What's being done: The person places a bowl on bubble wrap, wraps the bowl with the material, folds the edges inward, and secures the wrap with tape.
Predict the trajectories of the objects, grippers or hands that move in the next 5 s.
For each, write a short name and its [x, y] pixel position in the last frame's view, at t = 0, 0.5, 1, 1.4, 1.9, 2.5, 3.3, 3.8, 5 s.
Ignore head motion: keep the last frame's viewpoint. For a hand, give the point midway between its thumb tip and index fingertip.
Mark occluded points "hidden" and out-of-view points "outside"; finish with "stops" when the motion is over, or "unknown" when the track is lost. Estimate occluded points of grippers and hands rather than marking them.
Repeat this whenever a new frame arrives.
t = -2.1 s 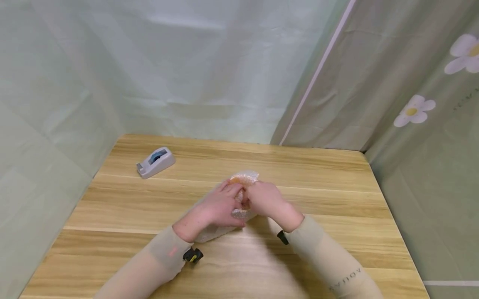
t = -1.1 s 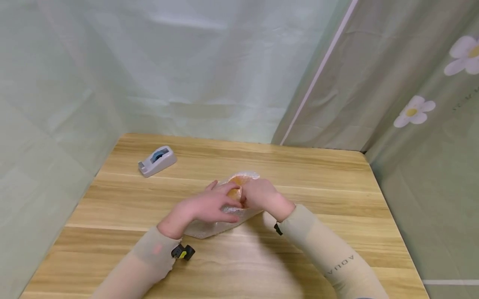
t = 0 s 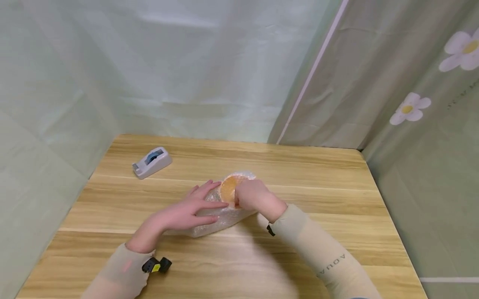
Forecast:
clear bubble wrap sheet: [221, 211] [214, 207] [211, 207] [211, 207] [211, 206] [210, 205] [208, 204] [210, 203] [227, 199]
left hand: [213, 214] [184, 214] [166, 214] [166, 199] [167, 210] [163, 206] [156, 199] [165, 188] [214, 174]

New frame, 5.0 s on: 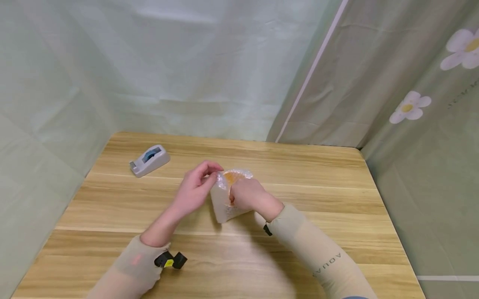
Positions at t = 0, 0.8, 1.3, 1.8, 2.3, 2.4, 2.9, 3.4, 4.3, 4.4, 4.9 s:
clear bubble wrap sheet: [225, 198] [226, 199] [229, 198] [237, 197] [238, 198] [238, 198] [237, 197] [237, 198] [231, 201] [232, 201] [231, 197]
left hand: [211, 173] [218, 183] [222, 193] [226, 197] [225, 200] [224, 200] [224, 199] [224, 200] [223, 199] [223, 199] [220, 195]
right hand: [229, 203] [229, 205] [231, 203] [233, 188] [234, 182] [234, 184] [233, 182] [233, 186] [227, 196] [226, 195] [230, 201]

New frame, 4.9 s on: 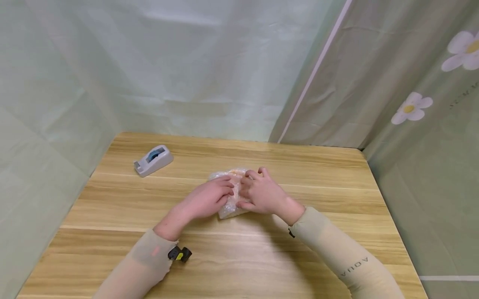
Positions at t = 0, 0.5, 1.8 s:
left hand: [223, 195] [153, 160] [132, 167]

